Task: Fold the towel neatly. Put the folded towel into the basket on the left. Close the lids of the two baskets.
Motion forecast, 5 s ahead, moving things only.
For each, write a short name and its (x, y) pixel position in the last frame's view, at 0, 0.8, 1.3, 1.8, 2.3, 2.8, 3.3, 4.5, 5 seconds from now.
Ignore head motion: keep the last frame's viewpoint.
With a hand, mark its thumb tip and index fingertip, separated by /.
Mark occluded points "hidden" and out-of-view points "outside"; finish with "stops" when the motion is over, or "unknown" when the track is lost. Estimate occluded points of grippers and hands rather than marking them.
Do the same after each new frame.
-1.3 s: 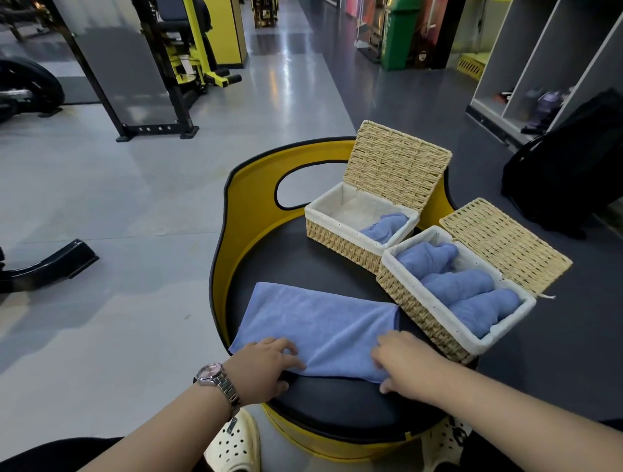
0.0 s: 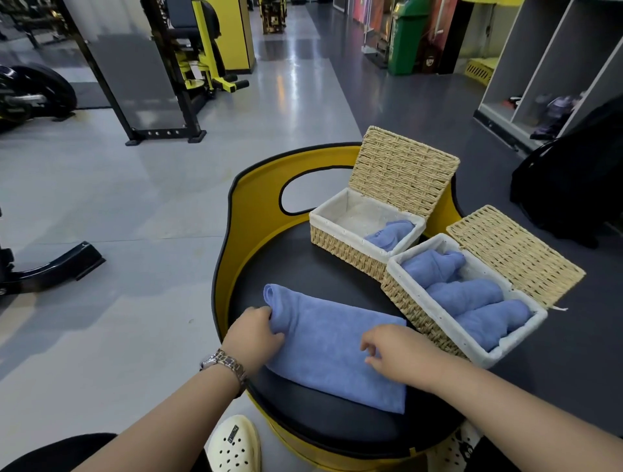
blue towel: (333, 346) (376, 357) (362, 364) (360, 362) (358, 368) (365, 373) (366, 343) (359, 221) (356, 223)
left hand: (274, 328)/(275, 332) (350, 368)/(361, 349) (320, 347)/(349, 340) (321, 361)/(313, 350) (313, 368)/(326, 368) (341, 385)/(335, 342) (351, 358)/(349, 332) (353, 225)/(351, 227) (345, 225)/(340, 224)
right hand: (362, 351)/(358, 346) (410, 330)/(415, 312) (374, 331)/(387, 331) (373, 352)/(372, 323) (390, 343)/(383, 348) (387, 377)/(365, 325) (392, 345)/(388, 332) (363, 213)/(360, 215) (368, 218)/(360, 216)

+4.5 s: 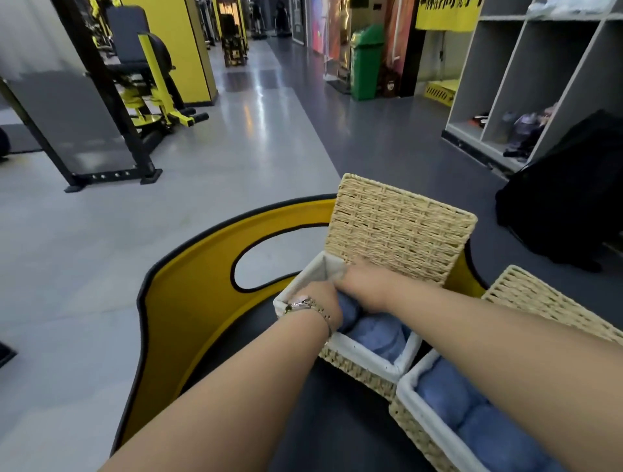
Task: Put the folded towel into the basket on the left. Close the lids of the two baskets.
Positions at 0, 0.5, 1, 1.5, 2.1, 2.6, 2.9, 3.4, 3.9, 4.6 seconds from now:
blue towel: (344, 308) (341, 311) (354, 316) (354, 316) hidden hidden hidden hidden hidden hidden
woven basket lid: (399, 230) (399, 230) (396, 234) (369, 251) (356, 305) stops
woven basket lid: (550, 307) (550, 307) (550, 307) (550, 307) (550, 307) (550, 307) (566, 334) (554, 347) (503, 407) (508, 413)
left hand: (336, 311)/(333, 311) (325, 311)/(318, 307) (339, 384)/(335, 377) (390, 405)/(401, 367) (400, 442)/(418, 390) outside/(443, 414) outside/(447, 414) outside/(443, 412) outside/(440, 402) outside/(473, 443)
right hand: (348, 290)/(344, 290) (355, 297)/(343, 292) (448, 263)/(440, 254) (438, 270)/(427, 263) (475, 345)/(457, 340) outside outside outside outside outside

